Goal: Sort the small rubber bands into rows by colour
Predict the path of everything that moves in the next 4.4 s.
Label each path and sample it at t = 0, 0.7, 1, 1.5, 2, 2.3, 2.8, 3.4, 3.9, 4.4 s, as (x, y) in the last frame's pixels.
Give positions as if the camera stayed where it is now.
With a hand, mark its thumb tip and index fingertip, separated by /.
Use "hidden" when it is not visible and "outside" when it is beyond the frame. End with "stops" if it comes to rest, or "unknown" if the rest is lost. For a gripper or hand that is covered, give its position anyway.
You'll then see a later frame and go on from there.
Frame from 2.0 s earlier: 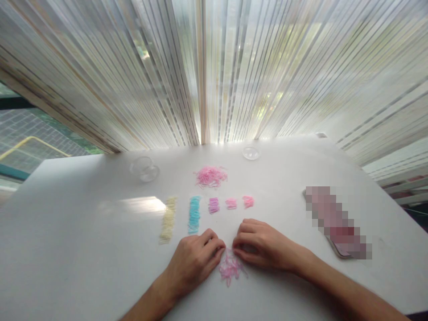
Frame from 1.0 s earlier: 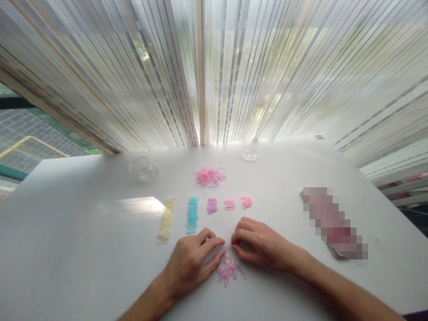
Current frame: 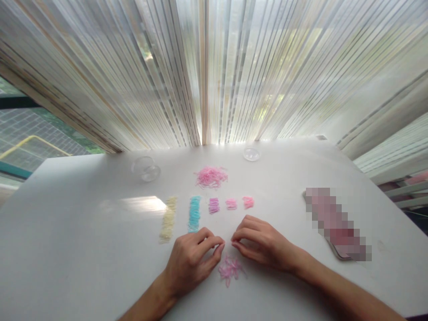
small pink rubber band: (228, 243) (232, 220) (234, 209) (232, 208) hidden hidden hidden hidden hidden hidden
small pink rubber band: hidden hidden hidden hidden hidden hidden (224, 252) (226, 246) (226, 242) (226, 243)
left hand: (219, 244)/(223, 246) (217, 241)/(221, 238) (219, 242)/(223, 242) (220, 244)/(223, 246) (221, 256)/(228, 254) (222, 256)/(224, 259) (217, 248)/(220, 251) (216, 244)/(220, 247) (221, 248)/(222, 237) (219, 245)/(222, 244)
right hand: (236, 242)/(232, 246) (241, 222)/(235, 223) (244, 209)/(238, 208) (242, 209)/(237, 209) (239, 251)/(237, 255) (236, 267)/(235, 266) (236, 266)/(235, 270) (234, 248)/(231, 249) (234, 243)/(230, 245) (234, 244)/(230, 245)

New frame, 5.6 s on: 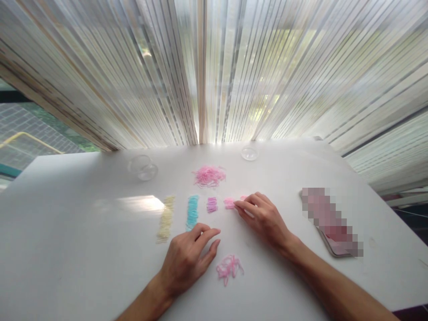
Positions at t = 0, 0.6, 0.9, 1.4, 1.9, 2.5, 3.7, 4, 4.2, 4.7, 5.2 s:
small purple rubber band: hidden hidden hidden hidden hidden hidden (228, 249) (226, 241) (227, 239) (227, 244) (226, 244)
left hand: (215, 240)/(219, 232) (216, 241)/(219, 233) (216, 241)/(220, 234) (218, 250)/(223, 250) (224, 264)/(225, 263) (223, 263)/(227, 261) (219, 249)/(221, 249) (217, 245)/(220, 244) (217, 246)/(220, 243) (217, 245)/(221, 245) (217, 245)/(220, 247)
right hand: (240, 207)/(235, 207) (240, 206)/(236, 207) (240, 206)/(236, 206) (244, 224)/(245, 230) (241, 265)/(236, 265) (238, 263)/(236, 269) (236, 245)/(234, 251) (239, 237)/(235, 243) (239, 235)/(236, 240) (236, 241)/(234, 245) (235, 243)/(235, 247)

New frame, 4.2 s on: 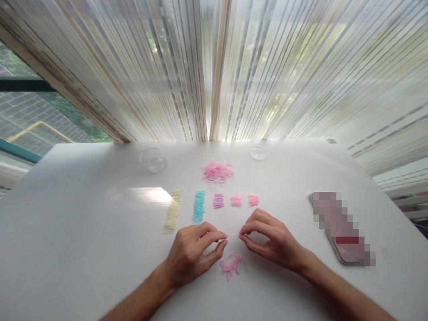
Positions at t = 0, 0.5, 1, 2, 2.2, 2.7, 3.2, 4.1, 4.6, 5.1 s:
small purple rubber band: (233, 235) (233, 240) (232, 240) (218, 207) (220, 208) hidden hidden hidden hidden hidden
small pink rubber band: hidden hidden hidden hidden hidden hidden hidden (231, 250) (232, 243) (232, 240)
left hand: (223, 241)/(227, 239) (223, 240)/(227, 241) (223, 241)/(226, 243) (211, 207)/(211, 207) (211, 214)/(213, 210) (217, 266)/(225, 261) (216, 263)/(222, 264) (223, 248)/(227, 251) (223, 244)/(227, 245) (221, 241)/(227, 241)
right hand: (245, 233)/(243, 237) (242, 238)/(241, 242) (242, 240)/(241, 244) (241, 233)/(237, 235) (244, 231)/(239, 234) (245, 263)/(241, 262) (242, 263)/(238, 263) (238, 249)/(236, 251) (239, 243)/(237, 246) (240, 239)/(239, 242)

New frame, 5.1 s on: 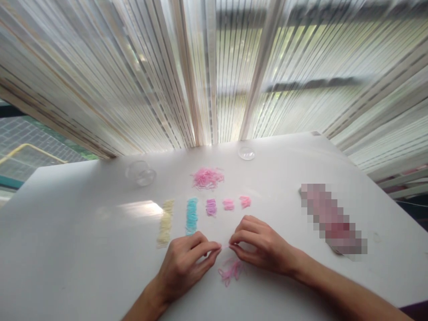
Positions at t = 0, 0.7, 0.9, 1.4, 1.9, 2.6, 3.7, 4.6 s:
small pink rubber band: (225, 247) (224, 246) (224, 245) (223, 243) (245, 203) hidden hidden hidden
left hand: (215, 250)/(220, 249) (214, 247)/(218, 247) (214, 248)/(218, 248) (214, 245)/(217, 244) (211, 242)/(215, 237) (214, 244)/(217, 240) (214, 247)/(220, 245) (219, 259)/(220, 264)
right hand: (232, 244)/(233, 248) (231, 245)/(230, 246) (232, 246)/(230, 247) (231, 244)/(228, 245) (251, 203)/(246, 202) (239, 211)/(237, 213) (240, 208)/(239, 211) (235, 260)/(235, 262)

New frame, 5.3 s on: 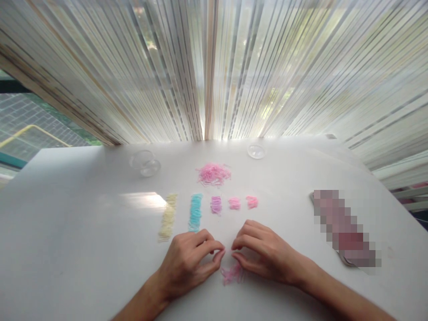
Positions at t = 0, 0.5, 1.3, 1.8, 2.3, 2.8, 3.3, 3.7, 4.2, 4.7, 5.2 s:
small pale pink rubber band: (228, 252) (228, 249) (244, 217) (258, 204) (242, 218) (226, 220) (237, 207) (236, 209) (235, 209) hidden hidden
left hand: (220, 247)/(224, 251) (219, 246)/(223, 250) (215, 240)/(219, 243) (215, 240)/(219, 243) (216, 239)/(219, 235) (212, 231)/(215, 226) (211, 232)/(215, 230) (212, 232)/(215, 231) (212, 233)/(215, 233) (221, 265)/(228, 266) (222, 274)/(226, 272)
right hand: (236, 252)/(234, 253) (237, 245)/(236, 250) (251, 217)/(247, 220) (264, 204)/(262, 206) (249, 219)/(246, 221) (234, 222)/(231, 223) (244, 207)/(241, 207) (244, 211)/(241, 212) (243, 217)/(243, 222) (242, 222)/(236, 221) (241, 262)/(240, 264)

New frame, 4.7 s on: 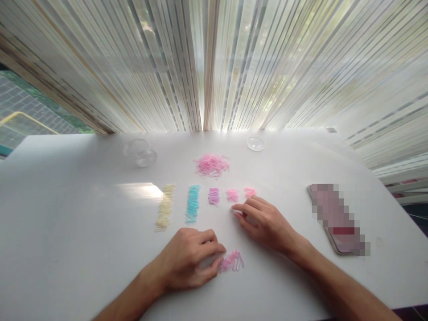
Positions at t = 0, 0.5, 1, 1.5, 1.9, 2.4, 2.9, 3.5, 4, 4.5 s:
small pink rubber band: hidden hidden hidden hidden hidden (226, 238) (235, 230) (230, 225) stops
left hand: (217, 254)/(224, 255) (219, 262)/(223, 260) (217, 258)/(222, 261) (216, 255)/(221, 257) (215, 247)/(221, 250) (216, 237)/(219, 239) (216, 254)/(223, 256) (224, 229)/(227, 227) (224, 226)/(226, 228) (225, 227)/(230, 227)
right hand: (239, 213)/(233, 212) (237, 251)/(236, 253) (235, 263)/(232, 262) (235, 260)/(231, 263) (235, 255)/(230, 255) (234, 243)/(230, 244) (240, 234)/(239, 235) (236, 228)/(233, 229) (237, 224)/(233, 225) (238, 223)/(235, 225)

